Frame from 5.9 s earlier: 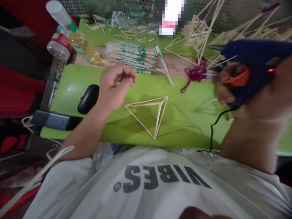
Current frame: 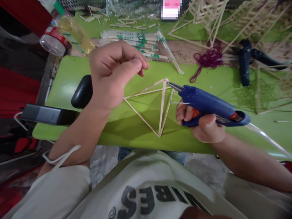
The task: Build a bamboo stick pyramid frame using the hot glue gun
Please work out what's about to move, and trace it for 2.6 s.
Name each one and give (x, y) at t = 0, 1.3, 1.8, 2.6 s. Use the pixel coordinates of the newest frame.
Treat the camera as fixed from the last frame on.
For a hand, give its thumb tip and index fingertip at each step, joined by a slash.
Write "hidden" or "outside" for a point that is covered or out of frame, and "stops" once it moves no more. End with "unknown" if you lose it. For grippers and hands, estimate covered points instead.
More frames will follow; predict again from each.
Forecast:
blue hot glue gun: (209, 105) (209, 105) (208, 105) (218, 101)
left hand: (148, 56)/(153, 60) (142, 61)/(151, 65) unknown
right hand: (206, 121)/(185, 124) (201, 120)/(192, 126) (200, 122)/(189, 126) (225, 114)/(189, 122)

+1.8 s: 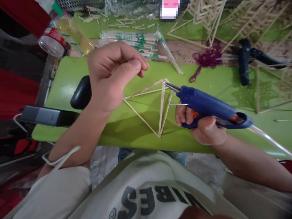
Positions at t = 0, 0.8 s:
blue hot glue gun: (209, 106) (218, 102)
right hand: (201, 123)/(190, 126) (225, 115)/(189, 122)

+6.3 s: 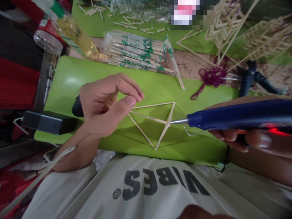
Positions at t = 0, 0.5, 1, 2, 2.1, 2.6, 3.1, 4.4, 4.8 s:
blue hot glue gun: (242, 117) (241, 117) outside (254, 101) (240, 98) (203, 98) (202, 99) (220, 92) (212, 91)
bamboo stick pyramid frame: (156, 122) (156, 122) (155, 120) (163, 114) stops
left hand: (145, 96)/(140, 103) (142, 96)/(141, 103) (129, 119)/(130, 103) (137, 94)/(137, 88) (139, 96)/(140, 89) (140, 99)/(144, 94) (142, 99)/(142, 95) (140, 99)/(139, 95) (140, 100)/(141, 97)
right hand: (236, 135)/(219, 125) (243, 131)/(226, 122) unknown

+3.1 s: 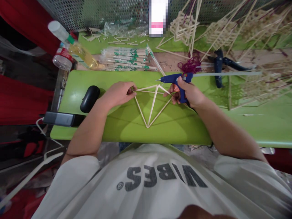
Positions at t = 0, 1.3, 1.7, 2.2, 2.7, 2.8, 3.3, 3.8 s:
blue hot glue gun: (178, 81) (190, 74) (187, 76) (186, 76) (186, 76) (187, 76) (190, 75) (209, 71)
right hand: (176, 75)/(172, 91) (174, 79)/(180, 81) (172, 79)/(178, 82) (172, 80)/(177, 83) (171, 80)/(176, 83) (172, 79)/(177, 82) (176, 77)/(178, 82) (195, 77)/(189, 79)

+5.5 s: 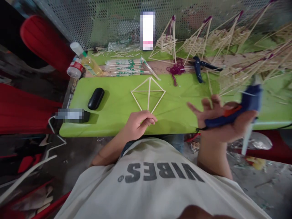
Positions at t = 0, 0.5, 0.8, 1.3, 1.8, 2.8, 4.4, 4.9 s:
blue hot glue gun: (244, 109) (189, 74) (184, 75) (176, 71) (179, 70) (197, 81) hidden (204, 86)
left hand: (156, 121)/(157, 123) (163, 125)/(163, 130) (154, 116)/(154, 109) (135, 93)/(136, 89) (135, 92)/(136, 92) (134, 92)/(136, 92) (135, 94)/(136, 90) (132, 94)/(134, 83)
right hand: (260, 106)/(224, 107) (203, 74)/(181, 81) (199, 72)/(176, 81) (196, 64)/(168, 82) (201, 65)/(171, 81) (207, 78)/(186, 87) unknown

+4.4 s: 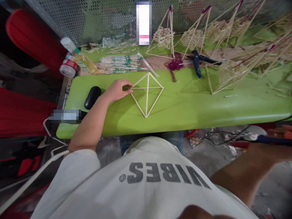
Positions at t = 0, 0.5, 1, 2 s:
blue hot glue gun: hidden (204, 81) (199, 81) (184, 79)
left hand: (133, 92)/(134, 88) (130, 92)/(131, 81) (128, 90)/(130, 84) (144, 82)/(146, 77)

